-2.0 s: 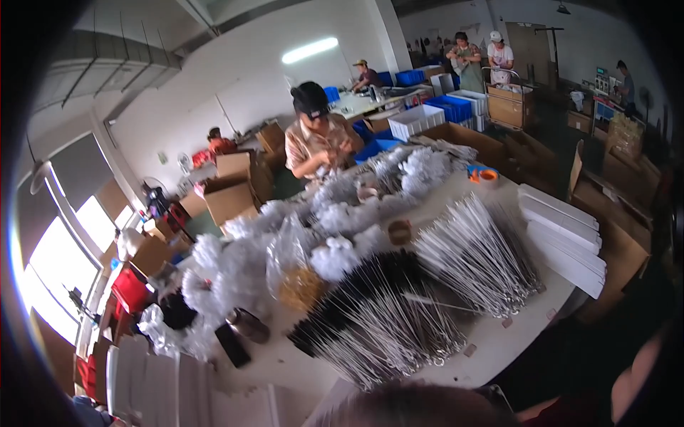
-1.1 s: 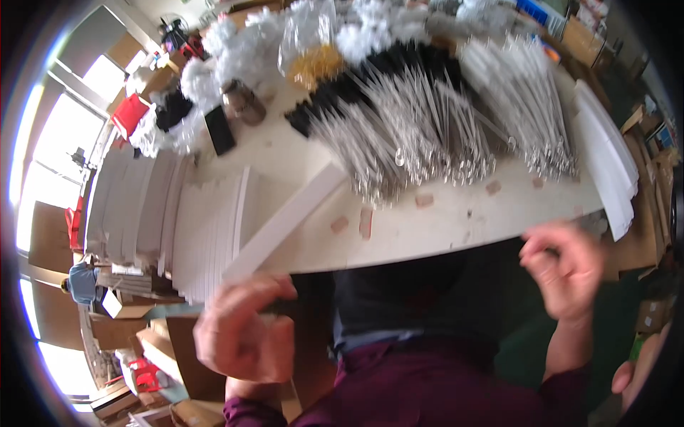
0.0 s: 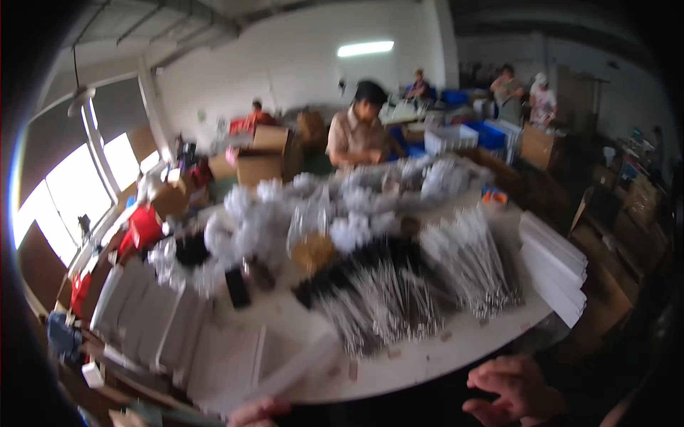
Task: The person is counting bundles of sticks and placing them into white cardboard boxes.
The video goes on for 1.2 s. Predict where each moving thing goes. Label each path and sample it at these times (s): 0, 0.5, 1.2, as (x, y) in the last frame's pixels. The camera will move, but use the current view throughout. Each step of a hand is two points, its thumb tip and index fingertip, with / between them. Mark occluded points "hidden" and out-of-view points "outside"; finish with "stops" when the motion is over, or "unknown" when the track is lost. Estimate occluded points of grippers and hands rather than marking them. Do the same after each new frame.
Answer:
left hand: outside/(265, 417) outside outside/(259, 374)
right hand: (463, 407)/(475, 383) outside/(499, 388) (588, 403)/(586, 342)

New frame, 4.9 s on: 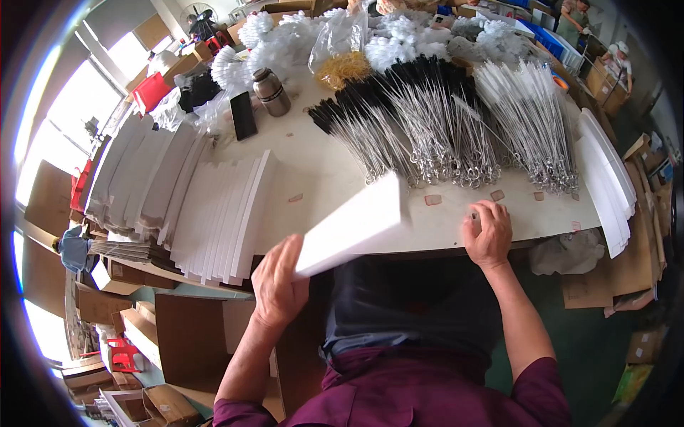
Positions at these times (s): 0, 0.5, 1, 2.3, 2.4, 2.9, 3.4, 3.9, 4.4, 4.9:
long white cardboard box: (344, 233) (311, 206) (302, 207) (314, 187) stops
bundle of thin wire brushes: hidden hidden hidden hidden hidden (364, 129) (324, 112) (476, 164) (531, 189) (550, 203)
left hand: (296, 262)/(295, 234) (320, 222)/(303, 196) (318, 208)/(299, 190) (383, 169)/(380, 170) (382, 170)/(380, 171) (371, 159)/(374, 158) (225, 129)/(239, 139) (448, 282)/(447, 279) (438, 192)/(441, 187) (455, 170)/(454, 163)
right hand: (470, 218)/(475, 206) (472, 217)/(477, 204) (473, 218)/(478, 205) (466, 221)/(469, 209) (450, 218)/(448, 205) (366, 178)/(368, 154) (371, 176)/(372, 159) (480, 187)/(454, 186) (526, 198)/(513, 195) (546, 210)/(535, 205)

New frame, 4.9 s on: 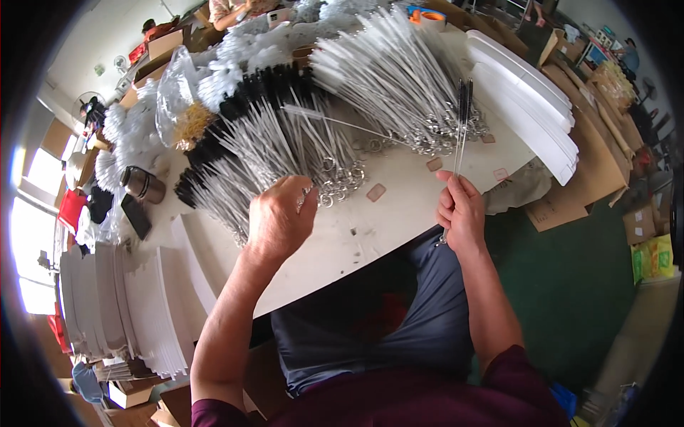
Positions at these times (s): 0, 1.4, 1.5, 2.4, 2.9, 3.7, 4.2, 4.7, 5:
bundle of thin wire brushes: (457, 165) (422, 101) (420, 101) (420, 98) (377, 125) (321, 232) (325, 235) (320, 240) (312, 249)
left hand: (314, 191)/(311, 184) (385, 137)/(382, 134) (383, 136)/(381, 133) (136, 43)/(144, 51) (202, 117)/(209, 127) (245, 154)/(243, 159) (250, 166)/(248, 172) (252, 184)/(250, 187) (242, 212)/(243, 219)
right hand: (453, 177)/(439, 175) (420, 108)/(405, 114) (416, 103)/(400, 109) (413, 102)/(400, 108) (381, 151)/(361, 164) (342, 234)/(327, 249) (344, 249)/(333, 260) (337, 258)/(323, 250) (340, 267)/(334, 264)

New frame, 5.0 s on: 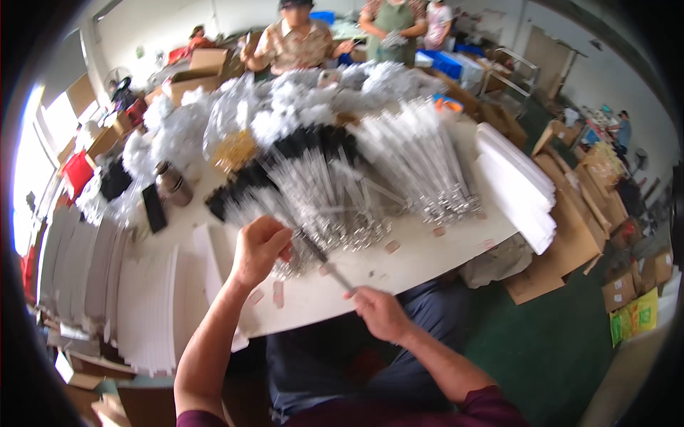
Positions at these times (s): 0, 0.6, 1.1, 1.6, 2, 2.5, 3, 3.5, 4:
long white cardboard box: (210, 275) (216, 278) (204, 268) (198, 264) (191, 272) (195, 279) (189, 276) (219, 273) (263, 272)
bundle of thin wire brushes: (338, 278) (341, 288) (341, 301) (331, 331) (326, 339) (331, 336) (334, 334) (338, 324) (335, 332)
left hand: (288, 231)/(285, 237) (246, 293)/(217, 300) (219, 281)/(222, 282) (219, 255)/(218, 237) (213, 257)/(223, 246) (229, 266)/(241, 260) (215, 269)/(227, 264) (266, 305)/(273, 297) (298, 324)/(298, 313)
right hand: (355, 298)/(348, 296) (353, 301)/(345, 304) (352, 312)/(344, 317) (347, 339)/(341, 352) (343, 345)/(340, 361) (341, 339)/(341, 356) (353, 340)/(353, 357) (352, 333)/(350, 347) (344, 338)/(342, 351)

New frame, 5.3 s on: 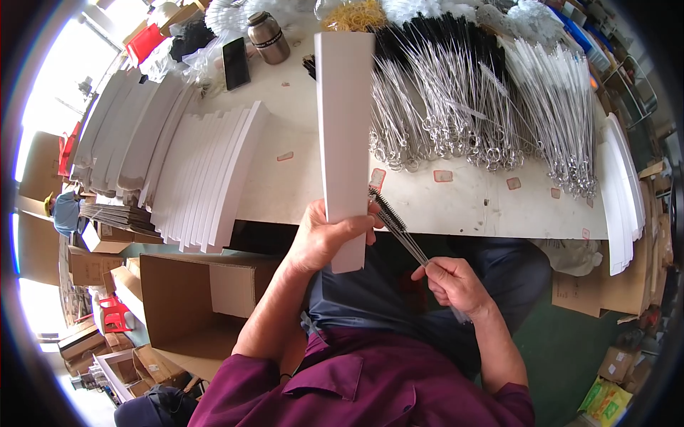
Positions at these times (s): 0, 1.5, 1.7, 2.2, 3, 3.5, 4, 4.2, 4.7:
long white cardboard box: (346, 149) (274, 158) (274, 160) (283, 154) (297, 151) (300, 164) (320, 185) (314, 199) (330, 262)
bundle of thin wire brushes: (418, 254) (403, 268) (400, 267) (407, 267) (410, 258) (411, 265) (431, 283) hidden hidden
left hand: (370, 217)/(374, 208) (294, 153)/(307, 147) (291, 152)/(306, 146) (310, 158)/(326, 154) (327, 159)/(340, 159) (329, 169)/(341, 170) (354, 198)/(379, 201) (355, 208)/(385, 206) (398, 281)/(401, 242)
right hand: (428, 265)/(417, 280) (420, 281)/(412, 302) (419, 280)/(410, 302) (419, 276)/(413, 297) (423, 269)/(421, 285) (422, 275)/(421, 287) (394, 252)/(392, 248) (389, 254)/(400, 234) (413, 284)/(419, 262)

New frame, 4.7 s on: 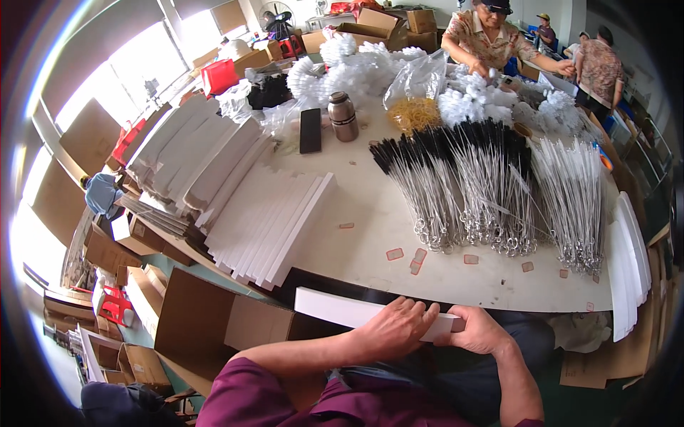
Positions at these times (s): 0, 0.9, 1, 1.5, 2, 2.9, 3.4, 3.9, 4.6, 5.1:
long white cardboard box: (369, 317) (398, 339) (387, 338) (395, 341) (400, 344) (416, 336) (419, 338) (419, 342) (414, 348) (416, 350)
bundle of thin wire brushes: hidden (454, 328) (450, 317) (454, 325) (449, 327) (441, 326) (440, 332) hidden hidden hidden
left hand: (423, 340)/(431, 308) (433, 349)/(436, 325) (423, 342)/(424, 319) (424, 345)/(429, 320) (426, 354)/(430, 325) (423, 346)/(423, 323) (429, 352)/(432, 319) (430, 356)/(434, 322) (427, 353)/(422, 332) (427, 356)/(423, 335)
right hand: (435, 344)/(442, 328) (462, 305)/(468, 309) (463, 302)/(462, 307) (471, 311)/(464, 316) (456, 326)/(458, 319) (440, 335)/(445, 322) (446, 340)/(444, 329) (443, 342)/(438, 331) (424, 340)/(430, 340) (434, 336)/(435, 345)

